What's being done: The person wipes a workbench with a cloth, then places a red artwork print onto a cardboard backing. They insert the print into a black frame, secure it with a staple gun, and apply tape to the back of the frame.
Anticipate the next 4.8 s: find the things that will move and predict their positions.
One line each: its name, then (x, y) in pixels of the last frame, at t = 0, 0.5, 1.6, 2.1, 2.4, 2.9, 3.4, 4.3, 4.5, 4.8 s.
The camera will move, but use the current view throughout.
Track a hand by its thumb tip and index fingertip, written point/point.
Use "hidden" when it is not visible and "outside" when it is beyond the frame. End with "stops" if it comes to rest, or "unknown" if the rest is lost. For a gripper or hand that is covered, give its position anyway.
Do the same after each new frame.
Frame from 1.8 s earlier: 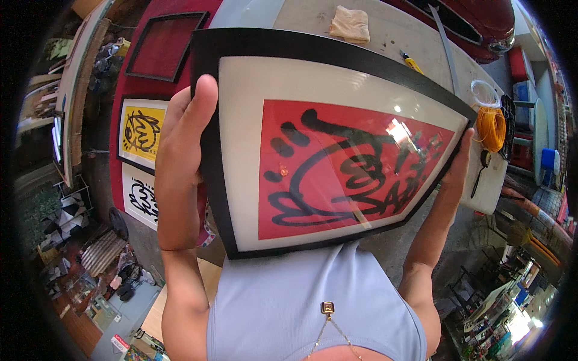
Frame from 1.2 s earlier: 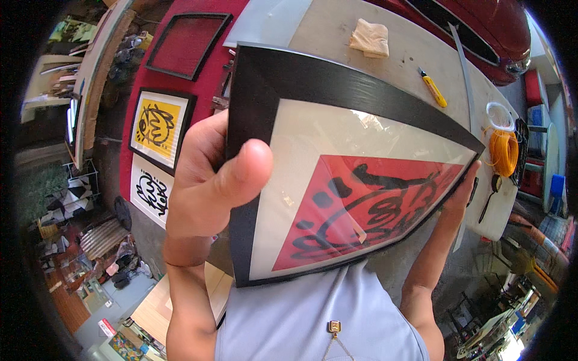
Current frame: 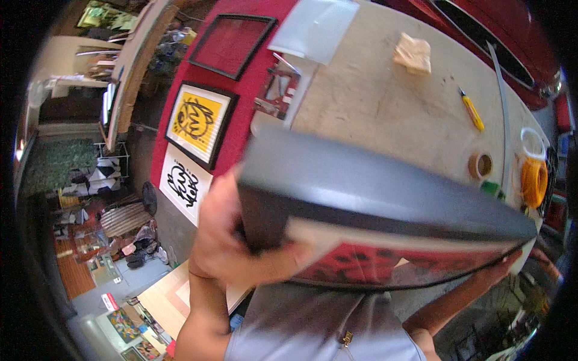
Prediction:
black picture frame with red artwork: (384, 235) (388, 208) (393, 223) (401, 227) (404, 223) (424, 219) (465, 205) (470, 199) (469, 199) (462, 171)
left hand: (312, 237)/(304, 164) (313, 178)/(310, 126) (307, 132)/(307, 115) (312, 129)/(314, 118) (311, 128)/(316, 122) (336, 167)/(307, 97) (422, 153)/(360, 17) (374, 21)/outside (377, 14)/outside outside
right hand: (520, 254)/(514, 238) (520, 233)/(512, 219) (484, 245)/(494, 231) (480, 253)/(502, 238) (500, 250)/(516, 236) (519, 238)/(525, 229) (550, 242)/(554, 233) unknown

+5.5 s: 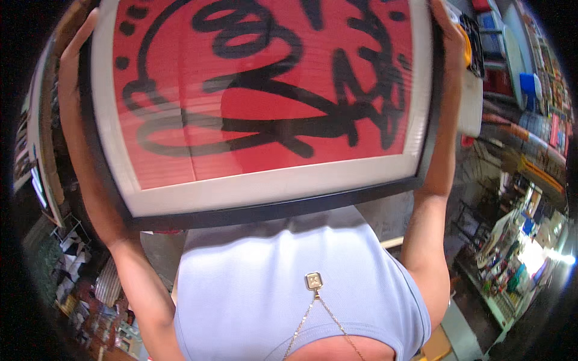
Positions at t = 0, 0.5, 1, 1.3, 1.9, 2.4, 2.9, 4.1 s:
black picture frame with red artwork: (266, 81) (257, 126) (265, 107) (268, 94) (247, 97) (244, 67) (327, 5) hidden
left hand: (93, 22)/(106, 16) (97, 76)/(112, 70) (83, 80)/(105, 74) (73, 93)/(98, 77) (45, 168)/(58, 130) (57, 151)/(70, 114) (102, 110)/(119, 68) unknown
right hand: (429, 7)/(402, 3) (395, 24)/(363, 28) (435, 55)/(395, 43) (443, 59)/(402, 48) (509, 146)/(468, 74) (533, 126)/(485, 60) unknown

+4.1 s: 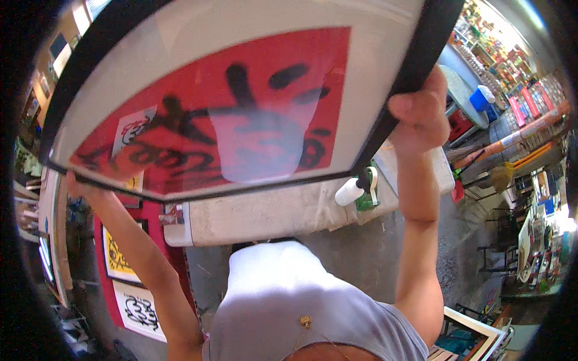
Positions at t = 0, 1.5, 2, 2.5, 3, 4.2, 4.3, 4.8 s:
black picture frame with red artwork: (239, 113) (248, 230) (245, 246) (226, 255) (197, 257) (216, 247) (223, 242) (236, 231)
left hand: (70, 171)/(76, 142) (142, 229)/(157, 221) (150, 251)/(162, 245) (134, 240)/(152, 240) (113, 236)/(129, 235) (143, 215)/(159, 215) (150, 216)/(165, 216) (149, 242)/(164, 239)
right hand: (404, 102)/(373, 39) (343, 166)/(333, 170) (329, 175)/(319, 181) (297, 179)/(289, 193) (276, 191)/(265, 202) (307, 200)/(292, 205) (311, 195)/(300, 200) (319, 197)/(299, 186)

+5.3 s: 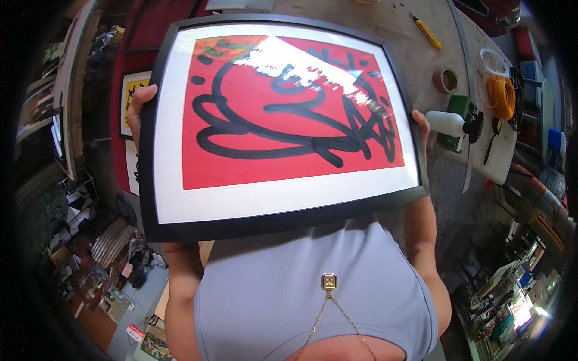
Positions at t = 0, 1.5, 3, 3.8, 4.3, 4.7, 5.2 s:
black picture frame with red artwork: (289, 117) (390, 217) (347, 75) (349, 68) (344, 61) stops
dark red staple gun: hidden (224, 48) (224, 48) (224, 48) (230, 42) (252, 40) (347, 94)
left hand: (148, 83)/(176, 75) (246, 200)/(260, 187) (276, 81)/(288, 77) (256, 65)/(238, 62) (237, 67)/(206, 37) (246, 75)/(226, 38) (323, 75)/(315, 69)
right hand: (414, 114)/(390, 103) (460, 216)/(450, 204) (397, 103)/(399, 94) (400, 103)/(407, 97) (384, 112)/(407, 102) (336, 83)/(350, 46) (356, 104)/(352, 93)

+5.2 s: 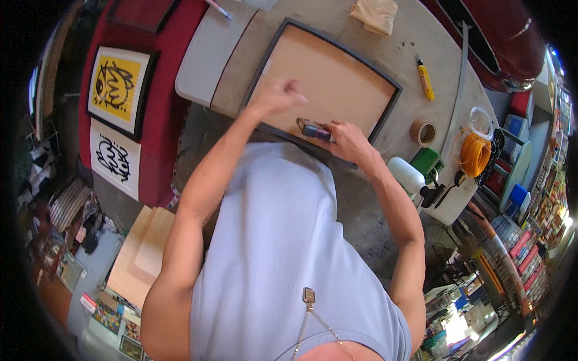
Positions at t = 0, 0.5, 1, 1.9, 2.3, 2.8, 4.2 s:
dark red staple gun: (316, 131) (292, 124) (266, 122) (298, 77) (304, 46) (338, 76) (367, 120)
left hand: (298, 102)/(293, 89) (247, 106)/(245, 99) (250, 109)/(250, 100) (271, 86)/(264, 72) (293, 60)/(283, 41) (329, 88)/(320, 69) (340, 116)/(349, 110)
right hand: (322, 142)/(322, 128) (309, 140)/(303, 126) (290, 136)/(291, 127) (315, 95)/(315, 86) (319, 59)/(323, 55) (310, 106)/(313, 92) (363, 131)/(366, 128)

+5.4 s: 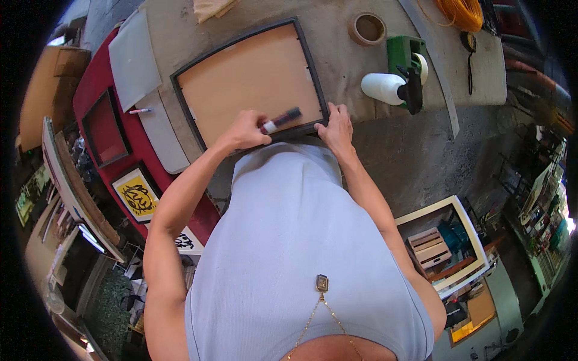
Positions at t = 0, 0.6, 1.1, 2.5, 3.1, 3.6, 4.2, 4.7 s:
dark red staple gun: (280, 121) (295, 42) (275, 59) (192, 84) (278, 96) (327, 99) (283, 105) (240, 105)
left hand: (269, 134)/(268, 124) (267, 40)/(263, 26) (250, 51)/(249, 34) (194, 78)/(195, 62) (188, 83)/(176, 75) (309, 118)/(314, 127) (282, 120)/(289, 124) (263, 124)/(268, 129)
right hand: (317, 123)/(328, 104) (284, 54)/(299, 53) (268, 72)/(281, 72) (191, 103)/(203, 96) (299, 91)/(284, 86) (336, 81)/(316, 81) (283, 83)/(272, 89) (238, 86)/(229, 97)

